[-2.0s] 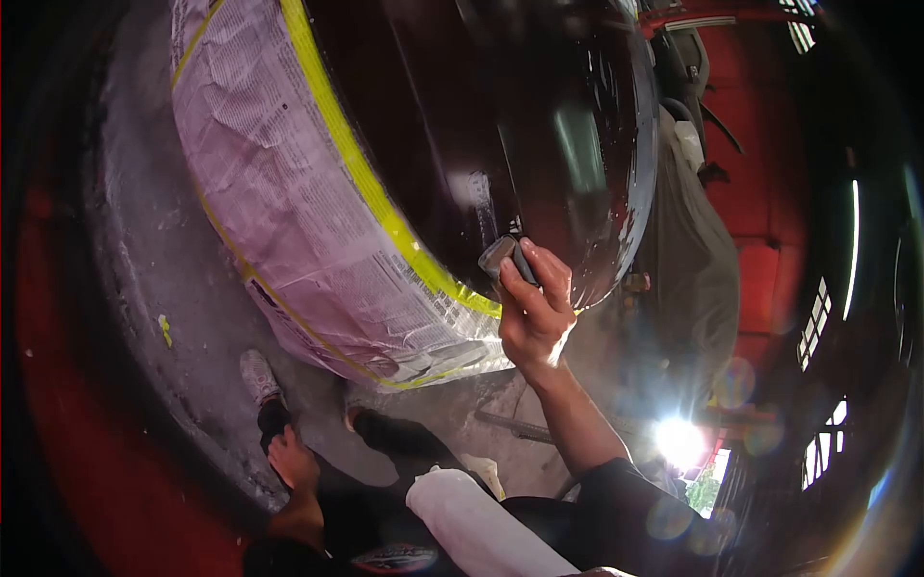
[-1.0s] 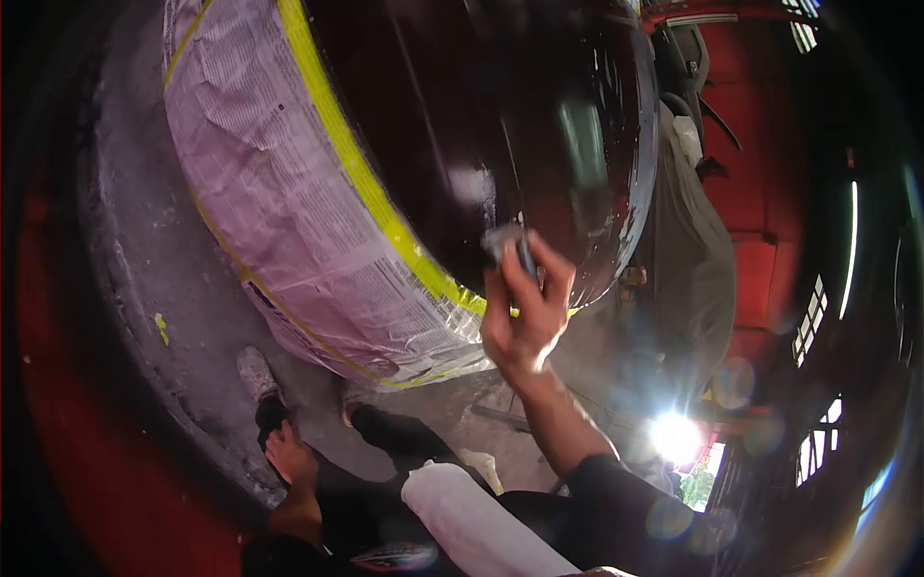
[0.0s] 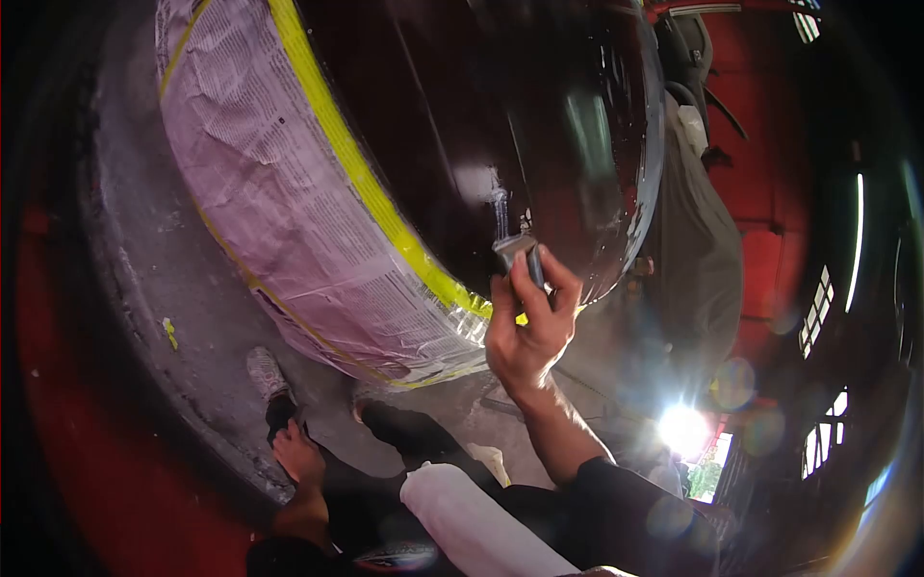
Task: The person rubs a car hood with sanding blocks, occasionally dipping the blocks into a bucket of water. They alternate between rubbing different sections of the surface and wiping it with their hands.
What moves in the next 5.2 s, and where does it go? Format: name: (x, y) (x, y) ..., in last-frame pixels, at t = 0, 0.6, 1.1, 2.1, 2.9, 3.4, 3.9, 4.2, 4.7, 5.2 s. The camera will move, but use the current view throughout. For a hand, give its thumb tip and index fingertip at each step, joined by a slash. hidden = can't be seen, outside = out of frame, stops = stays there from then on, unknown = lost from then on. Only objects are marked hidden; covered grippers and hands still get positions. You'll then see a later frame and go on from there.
small sanding block wrapped in blue-gray sandpaper: (518, 255) (519, 273) (501, 203) (511, 274) (504, 262) (516, 210) (530, 266) (520, 274) (465, 260) (500, 303)
left hand: (300, 431)/(290, 417) (301, 430)/(292, 416) (302, 433)/(291, 418) (304, 432)/(292, 414) (305, 436)/(292, 419) (300, 432)/(288, 415) (296, 427)/(287, 413) (300, 429)/(290, 415) (304, 431)/(293, 416) (209, 365)/(187, 348)
right hand: (501, 268)/(511, 242) (518, 285)/(512, 270) (511, 241)/(502, 214) (512, 285)/(511, 278) (503, 274)/(498, 259) (513, 236)/(510, 212) (519, 283)/(520, 264) (516, 275)/(513, 269) (477, 279)/(460, 267) (498, 306)/(492, 300)

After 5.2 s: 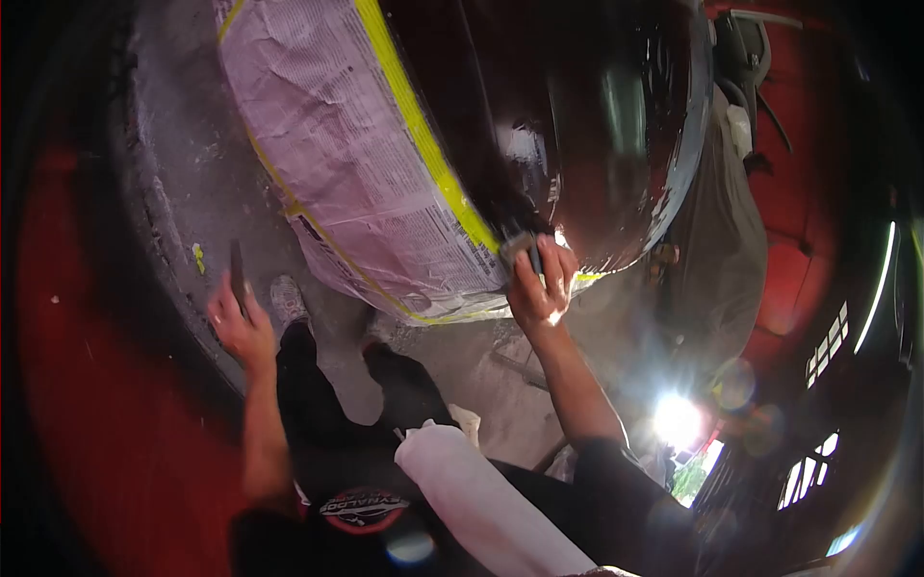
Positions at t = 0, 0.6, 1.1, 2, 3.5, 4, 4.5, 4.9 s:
small sanding block wrapped in blue-gray sandpaper: (521, 252) (611, 348) (624, 369) (463, 371) (580, 287) (590, 255) (569, 232) (586, 235)
flat dark gray rectangular sanding block: (237, 274) (553, 207) (588, 310) outside (496, 33) (512, 37) (519, 39) (524, 40)
left hand: (244, 282)/(225, 265) (520, 227)/(543, 196) (554, 322)/(581, 296) outside (498, 44)/outside (509, 48)/(549, 6) (503, 54)/(568, 13) (504, 53)/(571, 4)
right hand: (520, 256)/(515, 248) (601, 344)/(613, 328) (616, 368)/(635, 357) (456, 387)/(475, 365) (569, 285)/(590, 284) (581, 255)/(593, 254) (559, 234)/(571, 234) (574, 239)/(592, 237)

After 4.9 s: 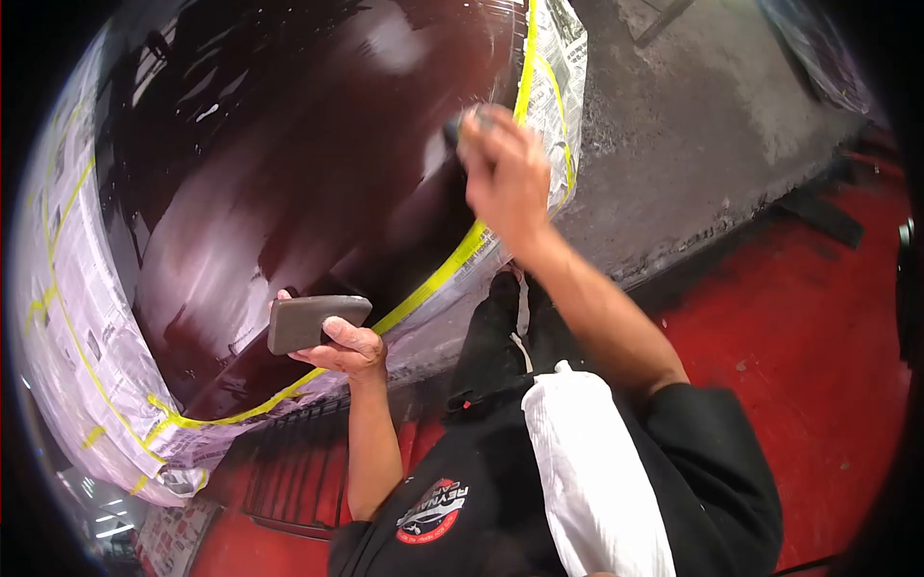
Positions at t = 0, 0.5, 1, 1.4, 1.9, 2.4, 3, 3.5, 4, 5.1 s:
small sanding block wrapped in blue-gray sandpaper: (462, 127) (475, 124) (472, 121) (473, 86) (446, 167) (493, 90) (499, 116) (496, 104) (644, 199) (456, 197)
flat dark gray rectangular sanding block: (316, 323) (316, 322) (315, 321) (316, 319) (316, 319) (316, 320) (308, 318) (389, 244) (499, 161) (277, 326)
left hand: (328, 315)/(272, 327) (329, 313)/(275, 313) (327, 314)/(275, 313) (328, 312)/(281, 309) (330, 311)/(280, 310) (327, 310)/(281, 307) (321, 310)/(278, 313) (373, 272)/(364, 235) (467, 154)/(495, 139) (287, 338)/(263, 322)
right hand: (468, 143)/(463, 120) (476, 135)/(473, 115) (473, 135)/(469, 117) (473, 100)/(468, 77) (456, 186)/(444, 165) (492, 102)/(494, 70) (495, 144)/(503, 112) (504, 116)/(505, 88) (642, 205)/(652, 183) (459, 221)/(459, 188)

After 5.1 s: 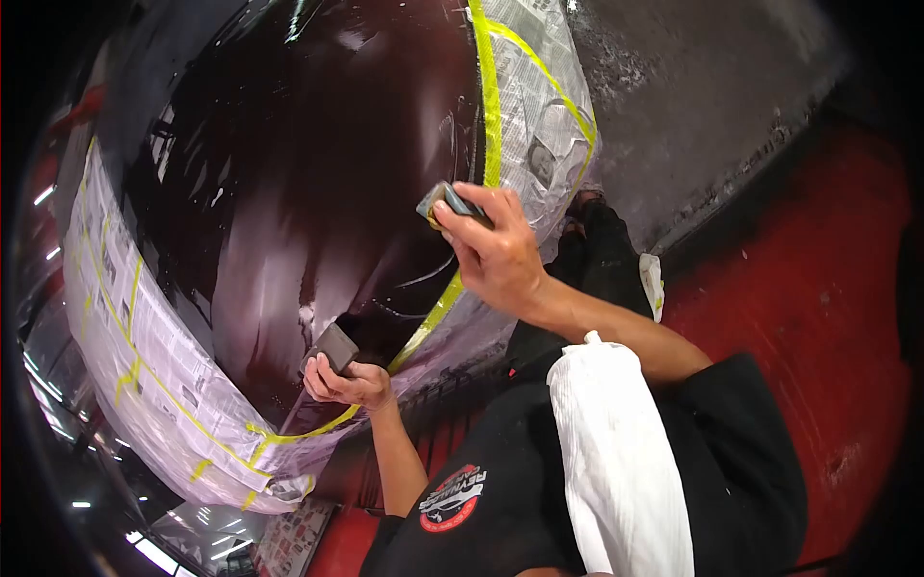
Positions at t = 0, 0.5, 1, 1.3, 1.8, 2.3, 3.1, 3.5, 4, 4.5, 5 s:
small sanding block wrapped in blue-gray sandpaper: (440, 203) (454, 118) (462, 103) (432, 102) (430, 185) (446, 180) (448, 131) (431, 182) (446, 115) (426, 77) (422, 98)
right hand: (454, 223)/(436, 197) (462, 143)/(454, 118) (467, 127)/(456, 93) (447, 132)/(433, 106) (441, 210)/(427, 187) (449, 203)/(443, 179) (457, 158)/(443, 132) (443, 204)/(430, 180) (453, 137)/(438, 114) (441, 87)/(418, 69) (439, 110)/(415, 93)

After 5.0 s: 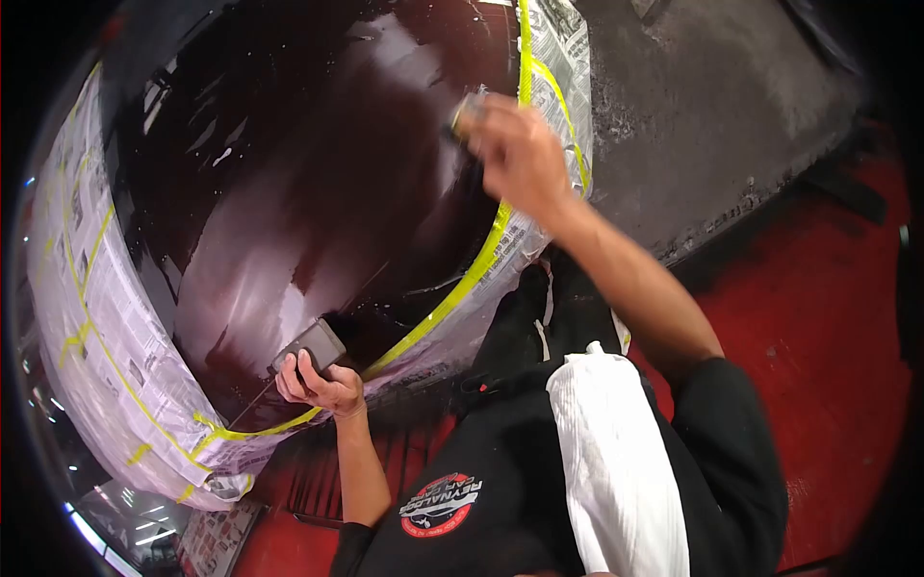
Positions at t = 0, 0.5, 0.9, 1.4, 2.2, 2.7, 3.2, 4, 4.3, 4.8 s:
small sanding block wrapped in blue-gray sandpaper: (468, 115) (465, 150) (469, 115) (469, 109) (634, 32) outside outside (635, 16) (586, 98) (484, 108)
flat dark gray rectangular sanding block: (312, 349) (313, 349) (312, 349) (312, 350) hidden hidden hidden (272, 322) (270, 316) (277, 315)
left hand: (317, 361)/(300, 346) (318, 361)/(297, 347) (316, 364)/(299, 347) (316, 364)/(299, 348) (301, 304)/(287, 324) unknown
right hand: (480, 132)/(464, 108) (482, 158)/(467, 138) (479, 141)/(467, 118) (482, 132)/(469, 110) (632, 27)/(633, 27) unknown

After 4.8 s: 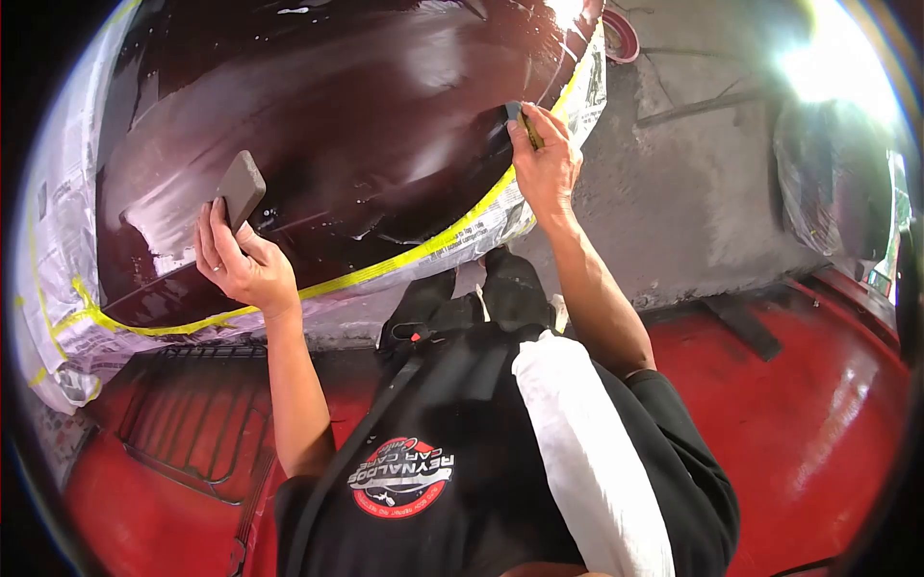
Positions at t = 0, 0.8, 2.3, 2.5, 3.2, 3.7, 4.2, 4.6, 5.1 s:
small sanding block wrapped in blue-gray sandpaper: (521, 121) (444, 172) (520, 119) (441, 202) (617, 240) (510, 129) (515, 113) (495, 141) (515, 122)
flat dark gray rectangular sanding block: (240, 192) (244, 193) (241, 195) (263, 171) (397, 252) (184, 220) stops
left hand: (232, 211)/(216, 195) (240, 207)/(223, 193) (250, 207)/(225, 194) (253, 193)/(242, 169) (377, 267)/(402, 247) (186, 234)/(167, 221) stops
right hand: (515, 121)/(525, 104) (442, 190)/(443, 172) (520, 130)/(526, 114) (446, 224)/(443, 202) (612, 246)/(626, 229) (508, 142)/(512, 123) (509, 126)/(515, 111) (491, 155)/(495, 135) (510, 135)/(515, 120)

